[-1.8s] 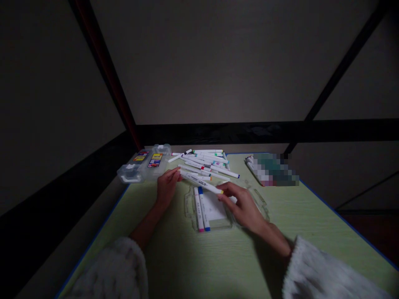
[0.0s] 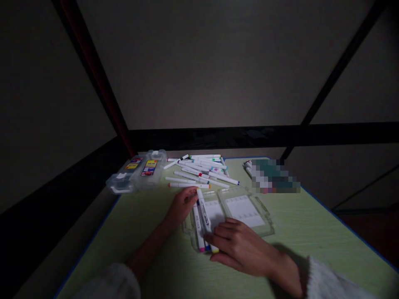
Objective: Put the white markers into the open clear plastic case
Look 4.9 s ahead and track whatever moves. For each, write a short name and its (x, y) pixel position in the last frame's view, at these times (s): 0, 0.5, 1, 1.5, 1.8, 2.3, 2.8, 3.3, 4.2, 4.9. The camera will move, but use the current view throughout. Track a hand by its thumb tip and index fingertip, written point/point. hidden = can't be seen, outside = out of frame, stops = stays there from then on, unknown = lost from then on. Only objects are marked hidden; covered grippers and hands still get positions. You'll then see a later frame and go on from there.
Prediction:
right hand: (211, 259)/(206, 243) (211, 264)/(204, 244) (210, 265)/(205, 245) (211, 260)/(204, 243) (210, 262)/(204, 243) (211, 264)/(206, 245) (212, 265)/(202, 244) (212, 264)/(202, 245) (211, 265)/(201, 244) (213, 249)/(203, 230)

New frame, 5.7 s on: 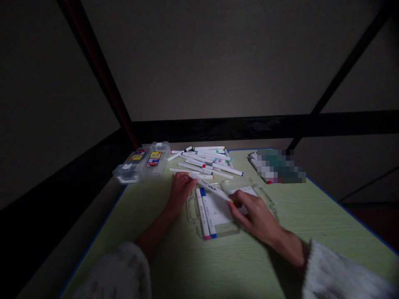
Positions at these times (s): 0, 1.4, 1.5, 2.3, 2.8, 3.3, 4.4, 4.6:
white marker with yellow ends: (214, 190) (230, 170) (233, 168) (262, 166) stops
left hand: (197, 180)/(189, 176) (194, 188)/(196, 179) (194, 188)/(196, 181) (196, 184)/(196, 183) stops
right hand: (230, 204)/(234, 210) (243, 186)/(248, 192) (246, 183)/(252, 189) (271, 172)/(277, 179) (272, 173)/(275, 177) (272, 176)/(275, 178) (258, 178)/(256, 181) (252, 181)/(250, 185)

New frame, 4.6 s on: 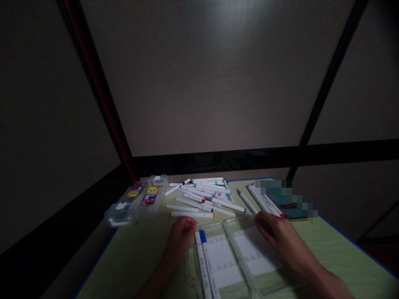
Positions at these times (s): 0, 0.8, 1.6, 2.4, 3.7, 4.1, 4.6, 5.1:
white marker with orange ends: (192, 214) (192, 214) (194, 219) (194, 217) (214, 232) (214, 228) (213, 230) (210, 242)
left hand: (195, 228)/(196, 226) (178, 223)/(183, 212) (183, 224)/(186, 218) (183, 223)/(187, 219) (199, 236)/(198, 227) (196, 227)/(191, 221) (190, 220)/(185, 218) (193, 222)/(190, 218)
right hand: (258, 224)/(256, 228) (250, 235)/(250, 243) (248, 240)/(248, 247) (249, 241)/(247, 246) (242, 241)/(239, 239) (244, 237)/(240, 235) (240, 246)/(237, 242) (233, 285)/(224, 271)

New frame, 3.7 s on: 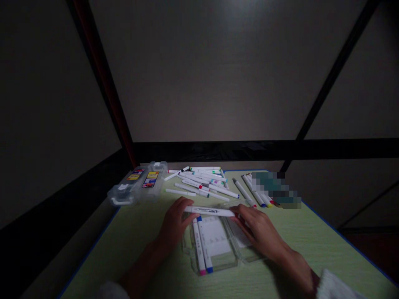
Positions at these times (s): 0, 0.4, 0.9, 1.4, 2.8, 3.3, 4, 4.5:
white marker with orange ends: (209, 211) (209, 208) (208, 209) (205, 219) (208, 238) stops
left hand: (195, 214)/(195, 207) (193, 206)/(189, 202) (187, 200)/(183, 199) (190, 202)/(187, 199) (198, 213)/(200, 204) (198, 213)/(200, 203) (202, 209)/(202, 207) (202, 210)/(202, 207)
right hand: (234, 218)/(231, 217) (235, 215)/(232, 214) (231, 222)/(229, 220) (223, 249)/(216, 240) (212, 288)/(210, 271) (213, 287)/(209, 266) (213, 287)/(209, 268) (215, 288)/(210, 271)

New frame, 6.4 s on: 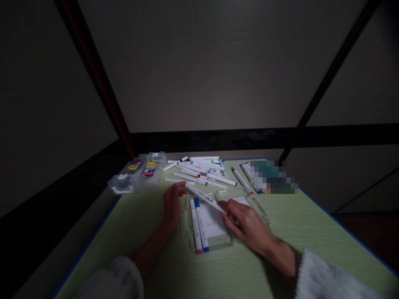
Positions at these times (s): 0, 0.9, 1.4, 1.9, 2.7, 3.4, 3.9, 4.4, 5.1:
white marker with orange ends: (206, 199) (223, 183) (242, 177) (244, 179) (249, 177) stops
open clear plastic case: (226, 217) (226, 217) (226, 217) (226, 217) (226, 217) (226, 217) (225, 217) (214, 215) (213, 215)
left hand: (178, 184)/(186, 184) (179, 185)/(188, 187) (181, 186)/(189, 190) (181, 185)/(189, 190) (182, 186)/(189, 191) (190, 191)/(194, 193) (186, 206)/(196, 196) (180, 198)/(186, 189) (184, 193)/(187, 189)
right hand: (224, 215)/(217, 209) (238, 195)/(238, 196) (254, 187)/(258, 192) (253, 190)/(255, 194) (256, 190)/(259, 192) (258, 189)/(260, 191) (256, 189)/(259, 191) (255, 190)/(258, 188) (251, 196)/(254, 189)

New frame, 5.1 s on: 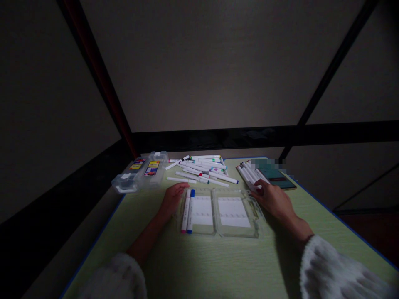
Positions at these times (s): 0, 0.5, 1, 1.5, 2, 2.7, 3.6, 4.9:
white marker with pale ends: (182, 180) (182, 180) (182, 180) (182, 180) (182, 180) (182, 180) (183, 188) (190, 182)
left hand: (187, 191)/(189, 187) (185, 193)/(190, 187) (186, 196)/(192, 189) (184, 199)/(193, 189) (177, 186)/(180, 177) (180, 190)/(182, 180) (178, 190)/(183, 186) (187, 188)/(190, 183)
right hand: (252, 193)/(255, 187) (259, 188)/(259, 186) (259, 188)/(259, 187) (256, 186)/(256, 188) (226, 208)/(234, 215) (222, 216)/(230, 221) (222, 218)/(229, 223) (221, 219)/(228, 223)

